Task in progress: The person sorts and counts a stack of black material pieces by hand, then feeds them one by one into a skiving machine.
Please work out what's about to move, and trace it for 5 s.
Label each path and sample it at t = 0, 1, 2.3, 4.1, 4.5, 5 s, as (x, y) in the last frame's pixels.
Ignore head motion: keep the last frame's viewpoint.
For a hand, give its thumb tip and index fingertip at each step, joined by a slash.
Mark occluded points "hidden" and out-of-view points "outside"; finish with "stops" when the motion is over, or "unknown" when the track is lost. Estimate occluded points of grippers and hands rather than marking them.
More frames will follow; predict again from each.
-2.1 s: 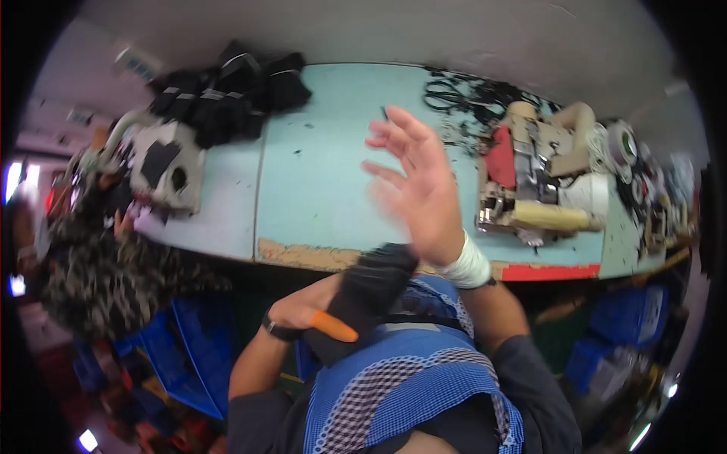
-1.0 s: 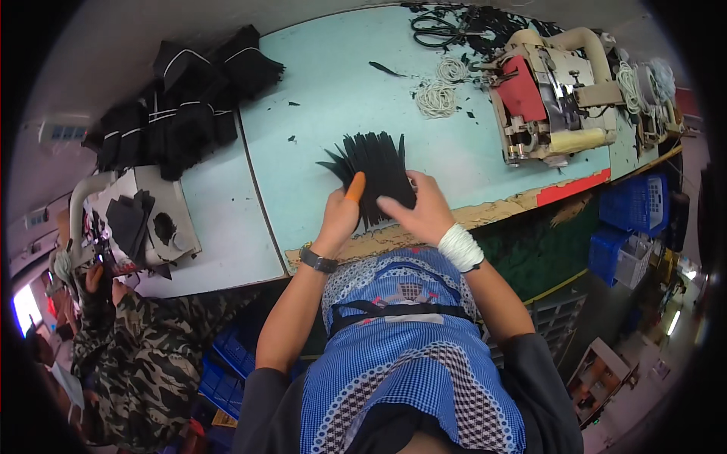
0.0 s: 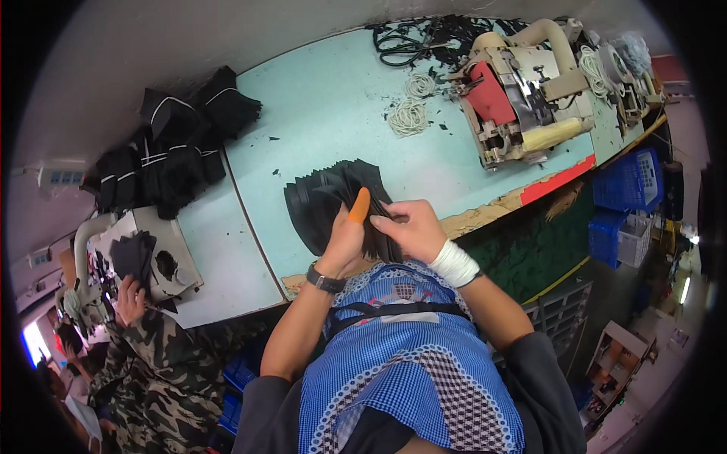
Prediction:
stack of black material pieces: (369, 216) (316, 225) (340, 242) (321, 239) (312, 237) (269, 257)
fanned batch of black pieces: (324, 199) (355, 193) (324, 198) (324, 198) (324, 198) (319, 206)
pile of curved black pieces: hidden (438, 183) (438, 183) (438, 183) (428, 185) (420, 188)
left hand: (360, 192)/(377, 194) (338, 228)/(338, 222) (353, 236)/(361, 221) (328, 229)/(341, 222) (323, 234)/(332, 213) (288, 252)/(291, 244)
right hand: (377, 220)/(385, 224) (358, 212)/(391, 180) (398, 218)/(396, 214) (335, 246)/(347, 250) (409, 193)/(405, 179) (328, 210)/(356, 177)

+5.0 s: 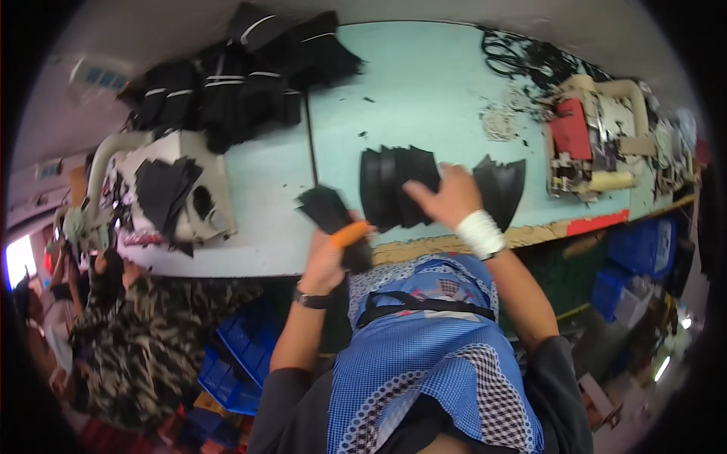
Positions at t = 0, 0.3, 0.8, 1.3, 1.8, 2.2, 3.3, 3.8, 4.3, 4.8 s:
stack of black material pieces: (335, 224) (345, 213) (346, 214) (345, 221) (345, 223) (398, 239) (334, 216) (381, 222) (379, 212) (379, 227)
fanned batch of black pieces: (398, 185) (395, 181) (388, 178) (385, 172) (377, 176) (381, 185) (374, 170) hidden hidden hidden
left hand: (360, 224)/(362, 216) (366, 210)/(364, 206) (364, 212)/(365, 207) (371, 215)/(367, 215) (367, 217)/(363, 216) (393, 227)/(401, 216) (358, 211)/(354, 209) (378, 209)/(388, 205) (391, 207)/(392, 202) (384, 232)/(396, 207)
right hand: (410, 192)/(440, 168) (385, 212)/(426, 175) (389, 203)/(417, 170) (381, 209)/(409, 168) (394, 188)/(401, 164) (427, 250)/(427, 234) (387, 190)/(392, 177) (392, 227)/(400, 240) (395, 220)/(404, 221) (432, 221)/(436, 208)

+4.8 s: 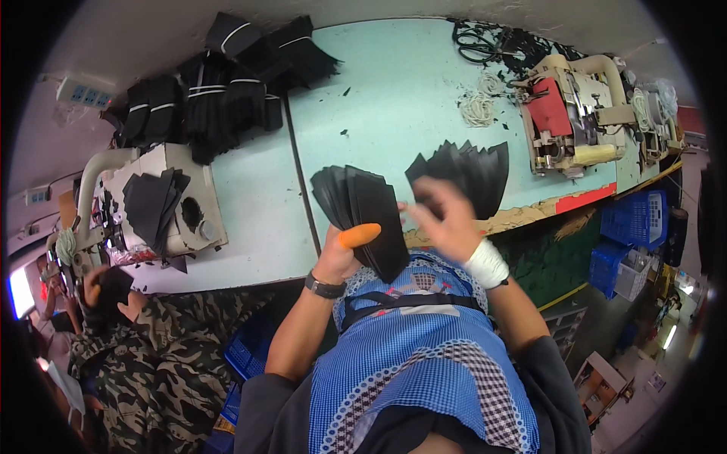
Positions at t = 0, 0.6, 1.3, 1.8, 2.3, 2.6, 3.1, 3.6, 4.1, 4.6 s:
stack of black material pieces: (366, 218) (509, 230) (570, 190) (558, 191) (570, 198) (600, 216) (585, 220) (581, 221) (575, 223) (587, 231)
left hand: (371, 221)/(381, 196) (500, 183)/(490, 164) (567, 178)/(556, 184) (546, 164)/(547, 157) (557, 168)/(556, 159) (597, 211)/(593, 199) (509, 112)/(503, 102) (505, 109)/(491, 97) (502, 101)/(489, 97) (588, 240)/(584, 208)
right hand: (418, 207)/(420, 194) (519, 212)/(489, 220) (596, 128)/(595, 118) (599, 144)/(594, 138) (618, 156)/(619, 150) (607, 213)/(587, 199) (604, 233)/(584, 218) (599, 235)/(580, 220) (589, 238)/(575, 223) (598, 230)/(576, 216)

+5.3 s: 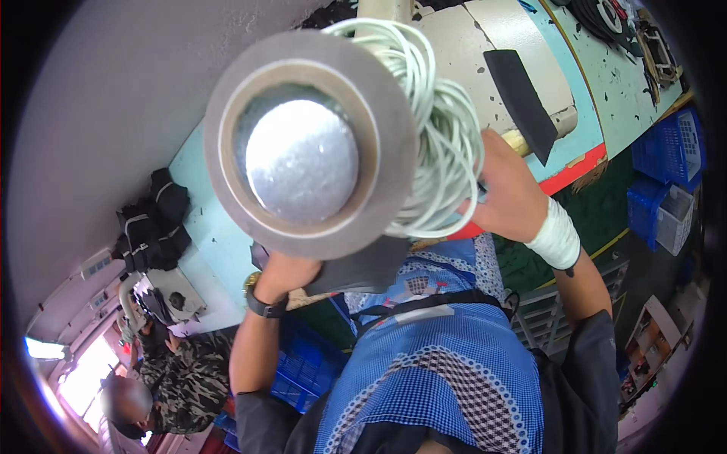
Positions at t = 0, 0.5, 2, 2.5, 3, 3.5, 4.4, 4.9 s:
stack of black material pieces: (358, 268) (354, 275) (395, 262) (417, 290) (351, 274) hidden hidden hidden
curved black piece: hidden (484, 207) (504, 156) (521, 95) (521, 95) (521, 95) hidden hidden
curved black piece: hidden hidden hidden hidden hidden (480, 192) (520, 92) (520, 92)
left hand: (333, 219)/(338, 220) (324, 232)/(331, 219) (358, 235)/(356, 245) (388, 301)/(389, 286) (319, 242)/(325, 239) (323, 231)/(325, 227) (356, 209)/(351, 224) (309, 238)/(311, 233)
right hand: (451, 193)/(444, 153) (494, 204)/(488, 192) (517, 167)/(519, 137) (469, 208)/(476, 201) (458, 192)/(451, 161) (493, 202)/(491, 183) (469, 194)/(462, 182) (508, 226)/(500, 215)

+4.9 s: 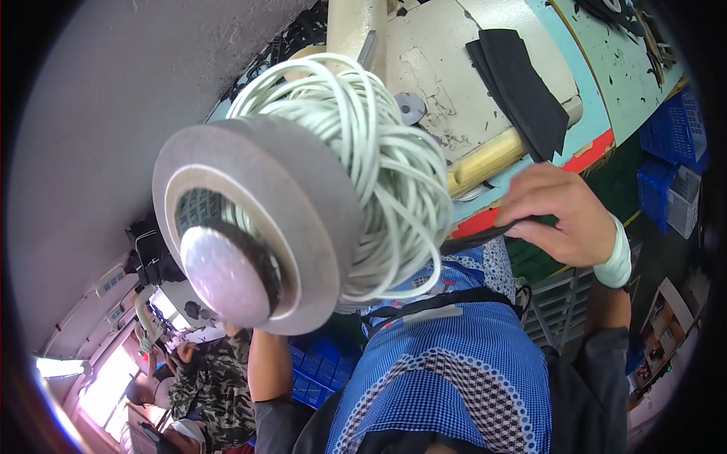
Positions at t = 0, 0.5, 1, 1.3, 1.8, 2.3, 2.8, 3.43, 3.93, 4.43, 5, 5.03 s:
stack of black material pieces: hidden (420, 266) (419, 321) (412, 302) (376, 284) (358, 279) (362, 285) (381, 267) (396, 253) (378, 273) (403, 294) (398, 291)
curved black piece: (488, 235) (466, 174) (548, 70) hidden hidden hidden hidden hidden hidden hidden hidden hidden
curved black piece: hidden (447, 124) (444, 112) (482, 81) (525, 66) (525, 66) (525, 66) (525, 66) hidden hidden hidden hidden
curved black piece: hidden hidden hidden hidden hidden hidden (499, 212) (503, 215) (457, 184) (477, 86) stops
left hand: (314, 248)/(316, 242) (372, 248)/(362, 255) (385, 334)/(398, 303) (380, 304)/(379, 298) (341, 258)/(344, 259) (322, 248)/(319, 258) (333, 249)/(329, 232) (318, 247)/(322, 235) (344, 218)/(337, 223) (353, 263)/(351, 249) (376, 307)/(381, 291) (373, 301)/(376, 288)
right hand: (516, 233)/(507, 222) (515, 199)/(515, 186) (480, 170)/(480, 141) (537, 122)/(533, 94) (542, 145)/(543, 131) (437, 205)/(428, 157) (519, 216)/(512, 203) (525, 221)/(523, 201) (484, 189)/(480, 172) (504, 201)/(503, 188) unknown

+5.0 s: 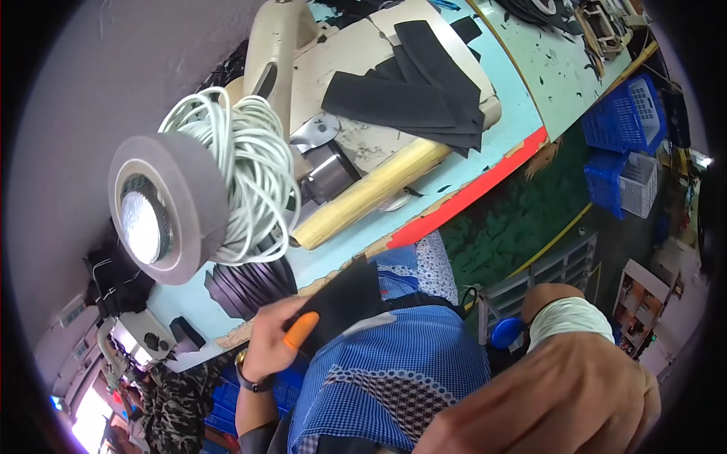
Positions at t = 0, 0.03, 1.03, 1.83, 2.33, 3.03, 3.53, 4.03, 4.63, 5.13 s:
stack of black material pieces: (338, 304) (334, 302) (308, 299) (294, 296) (318, 276) (312, 283) (316, 281) (306, 301) (307, 292) hidden
left hand: (315, 318)/(318, 303) (310, 312)/(313, 301) (253, 266)/(255, 247) (270, 265)/(271, 271) (291, 260)/(292, 267) (296, 275)/(300, 273) (279, 251)/(285, 230) (273, 259)/(274, 241) (272, 255)/(273, 244) (252, 265)/(265, 242)

